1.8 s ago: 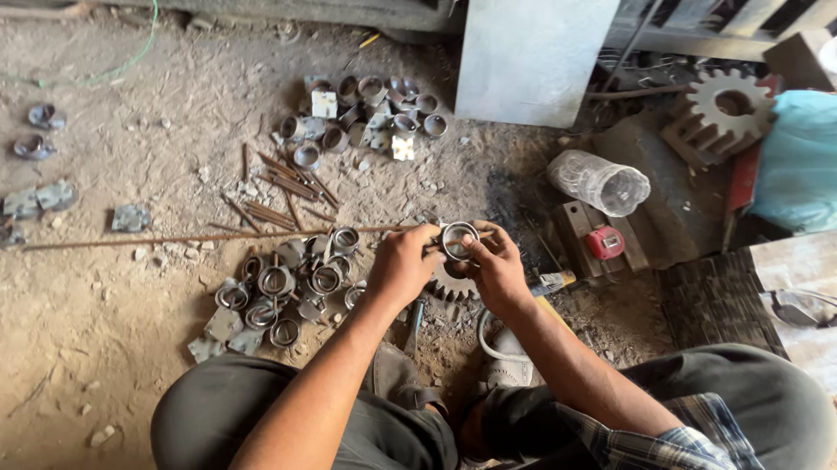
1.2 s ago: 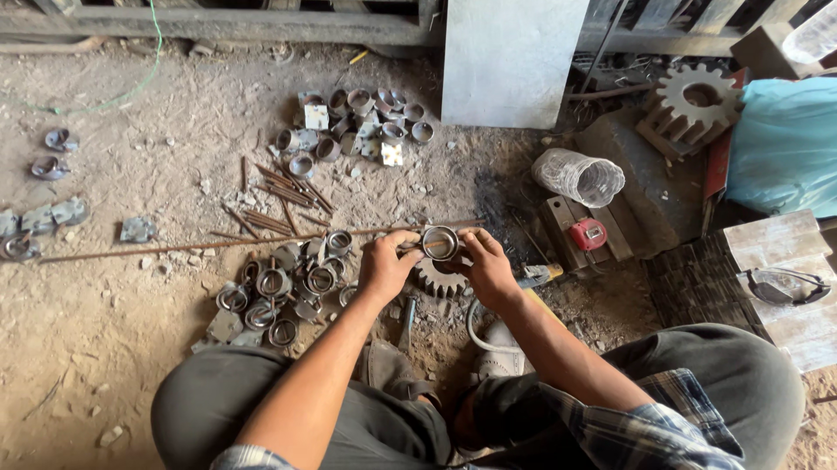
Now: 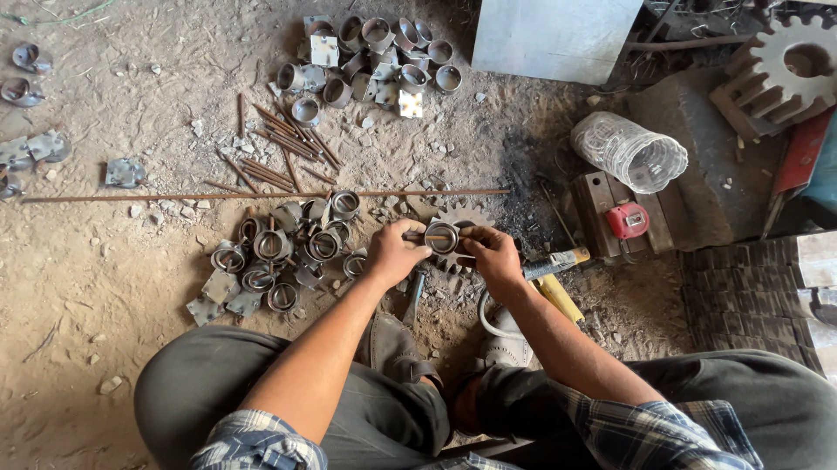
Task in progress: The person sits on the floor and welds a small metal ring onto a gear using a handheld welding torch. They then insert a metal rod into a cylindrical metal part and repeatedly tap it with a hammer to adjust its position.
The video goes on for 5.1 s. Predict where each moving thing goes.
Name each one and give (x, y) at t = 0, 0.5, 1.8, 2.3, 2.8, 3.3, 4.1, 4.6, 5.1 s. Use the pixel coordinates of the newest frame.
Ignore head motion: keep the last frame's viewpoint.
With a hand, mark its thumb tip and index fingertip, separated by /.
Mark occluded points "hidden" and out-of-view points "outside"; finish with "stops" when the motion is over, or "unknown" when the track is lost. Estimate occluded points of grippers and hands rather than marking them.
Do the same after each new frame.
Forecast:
yellow and black welding electrode holder: (551, 265) (551, 265) (576, 249) (565, 291) (561, 290) (551, 284) (541, 281) stops
left hand: (430, 250)/(425, 230) (427, 233)/(422, 227) (409, 242)/(411, 227) (388, 238)/(397, 231) (408, 243)/(410, 237) (432, 257)/(430, 239) stops
right hand: (465, 240)/(460, 235) (560, 221)/(565, 212) (586, 226)/(578, 228) (557, 274)/(554, 272) (546, 271)/(547, 270) (519, 288)/(536, 284) (517, 288)/(533, 284) (517, 282)/(532, 281) (512, 286)/(526, 284)

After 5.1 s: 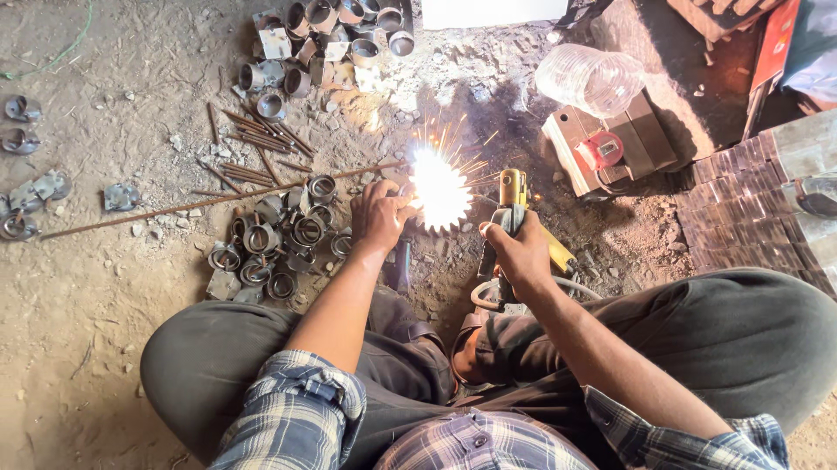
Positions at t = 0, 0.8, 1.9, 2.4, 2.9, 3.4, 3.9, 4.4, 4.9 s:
yellow and black welding electrode holder: (509, 213) (514, 205) (506, 201) (515, 190) (503, 201) (498, 202) (517, 190) stops
left hand: (413, 213)/(408, 201) (414, 213)/(410, 199) (413, 209)/(403, 186) (410, 210)/(400, 185) (411, 211)/(401, 183) (414, 208)/(400, 186) (410, 211)/(401, 188) (413, 219)/(406, 189) (414, 218)/(402, 197)
right hand: (486, 227)/(502, 223) (489, 221)/(514, 213) (483, 225)/(506, 216) (489, 215)/(516, 203) (481, 225)/(508, 215) (475, 227)/(502, 214) (490, 210)/(520, 201) stops

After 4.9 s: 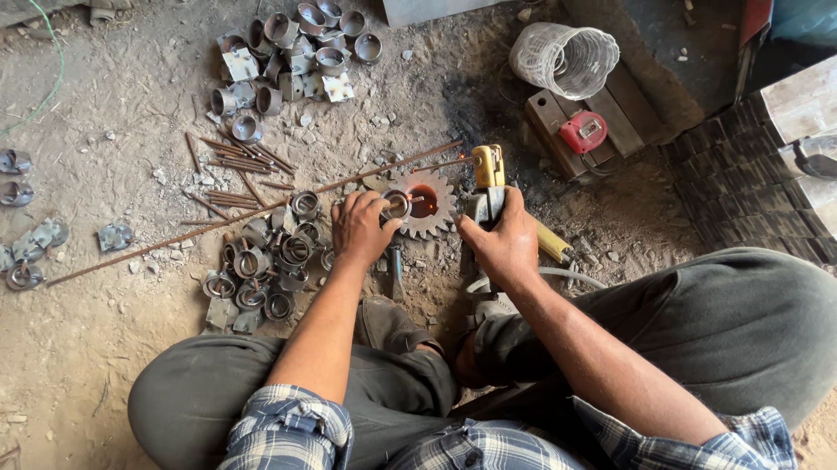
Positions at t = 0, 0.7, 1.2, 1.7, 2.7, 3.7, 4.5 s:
yellow and black welding electrode holder: (488, 191) (487, 193) (487, 195) (481, 214) (474, 213) (479, 212) (486, 210)
left hand: (400, 225)/(386, 206) (368, 220)/(384, 213) (390, 221)/(385, 216) (384, 228)/(390, 228) (386, 236)/(388, 220) (383, 235)/(386, 229) (384, 234)/(378, 234)
right hand: (459, 216)/(490, 200) (460, 218)/(488, 203) (459, 220)/(486, 204) (459, 237)/(482, 224) (450, 233)/(477, 227) (456, 231)/(481, 228) (465, 228)/(478, 218)

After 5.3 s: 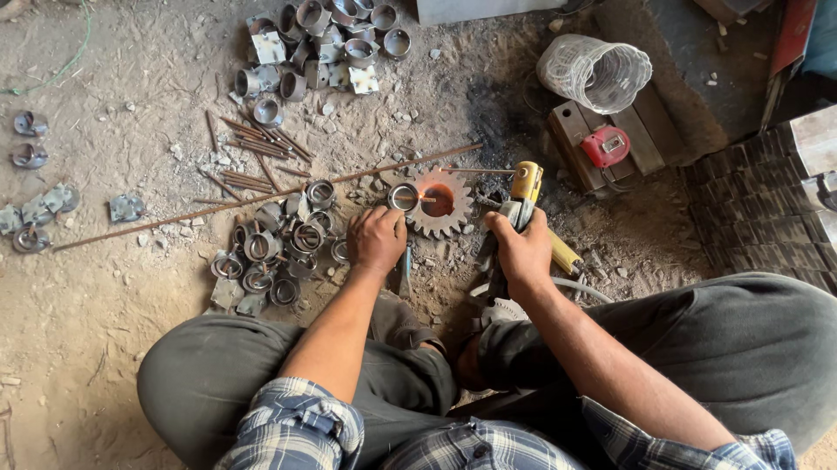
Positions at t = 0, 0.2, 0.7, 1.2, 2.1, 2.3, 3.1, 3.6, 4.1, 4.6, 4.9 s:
metal ring assembly with cross pin: (404, 197) (405, 198) (402, 197) (403, 204) (220, 240) stops
yellow and black welding electrode holder: (519, 205) (526, 204) (526, 203) (532, 204) (530, 220) (526, 208) (581, 235) stops
left hand: (400, 218)/(399, 219) (405, 218)/(404, 207) (388, 218)/(396, 216) (391, 195)/(397, 198) (151, 187)/(134, 181) (145, 184)/(126, 188) (221, 207)/(205, 211) (222, 213)/(216, 210) (261, 189)/(269, 195) (264, 133)/(260, 123) (264, 127)/(270, 128)
right hand: (492, 217)/(510, 214) (497, 212)/(517, 210) (499, 211)/(517, 211) (505, 210)/(522, 210) (510, 209)/(514, 210) (505, 190)/(510, 192) (532, 169)/(558, 152) (487, 219)/(543, 67) (491, 217)/(539, 85) (522, 156)/(575, 58) (556, 166)/(563, 117)

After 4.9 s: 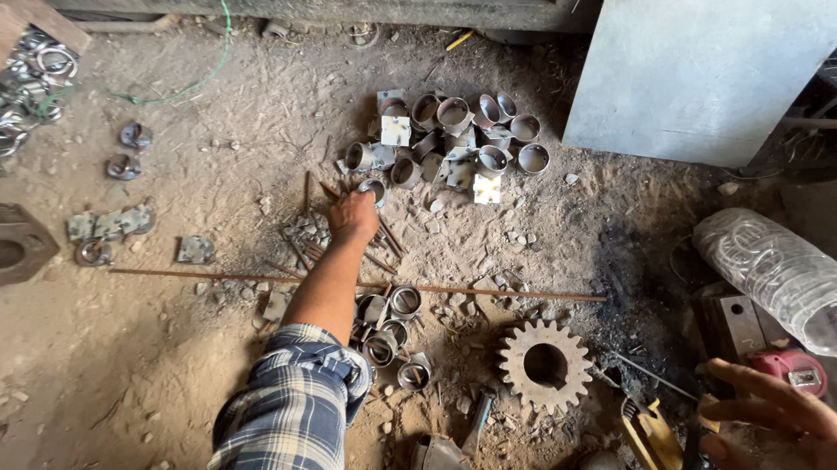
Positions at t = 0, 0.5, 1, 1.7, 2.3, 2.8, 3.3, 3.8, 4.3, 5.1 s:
cylindrical metal cup with square plate: (371, 192) (382, 193) (332, 188) (550, 414) (528, 386) (518, 390) (649, 415) (608, 402) (615, 406) (639, 434)
left hand: (360, 209)/(364, 211) (378, 200)/(375, 197) (298, 227)/(320, 232) (543, 421)/(544, 424) (434, 339)/(425, 308) (334, 283)/(343, 265) (340, 269)/(342, 267) (367, 266)/(354, 248) (341, 237)/(343, 238) (448, 385)/(466, 374)
right hand: (709, 421)/(731, 365) (727, 434)/(759, 388) outside outside/(565, 416) (511, 424)/(503, 380) (501, 409)/(510, 367) (659, 447)/(676, 393) (613, 424)/(635, 381) (615, 438)/(638, 392) (701, 457)/(634, 449)

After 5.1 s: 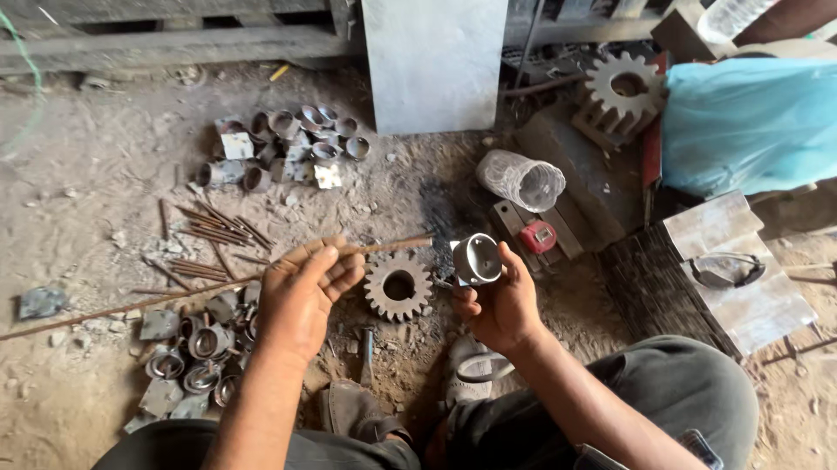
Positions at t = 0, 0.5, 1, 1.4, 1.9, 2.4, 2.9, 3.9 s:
cylindrical metal cup with square plate: (477, 260) (474, 248) (475, 247) (474, 244) stops
short rusty metal rod: (386, 245) (406, 266) (407, 265) (405, 262) (419, 271) (410, 267) (421, 271) (422, 275)
left hand: (331, 250)/(343, 241) (354, 268)/(364, 259) (361, 269)/(370, 261) (360, 269)/(368, 261) (391, 286)/(399, 276) (394, 278)/(400, 266) (412, 292)/(411, 282) (408, 293)/(412, 284)

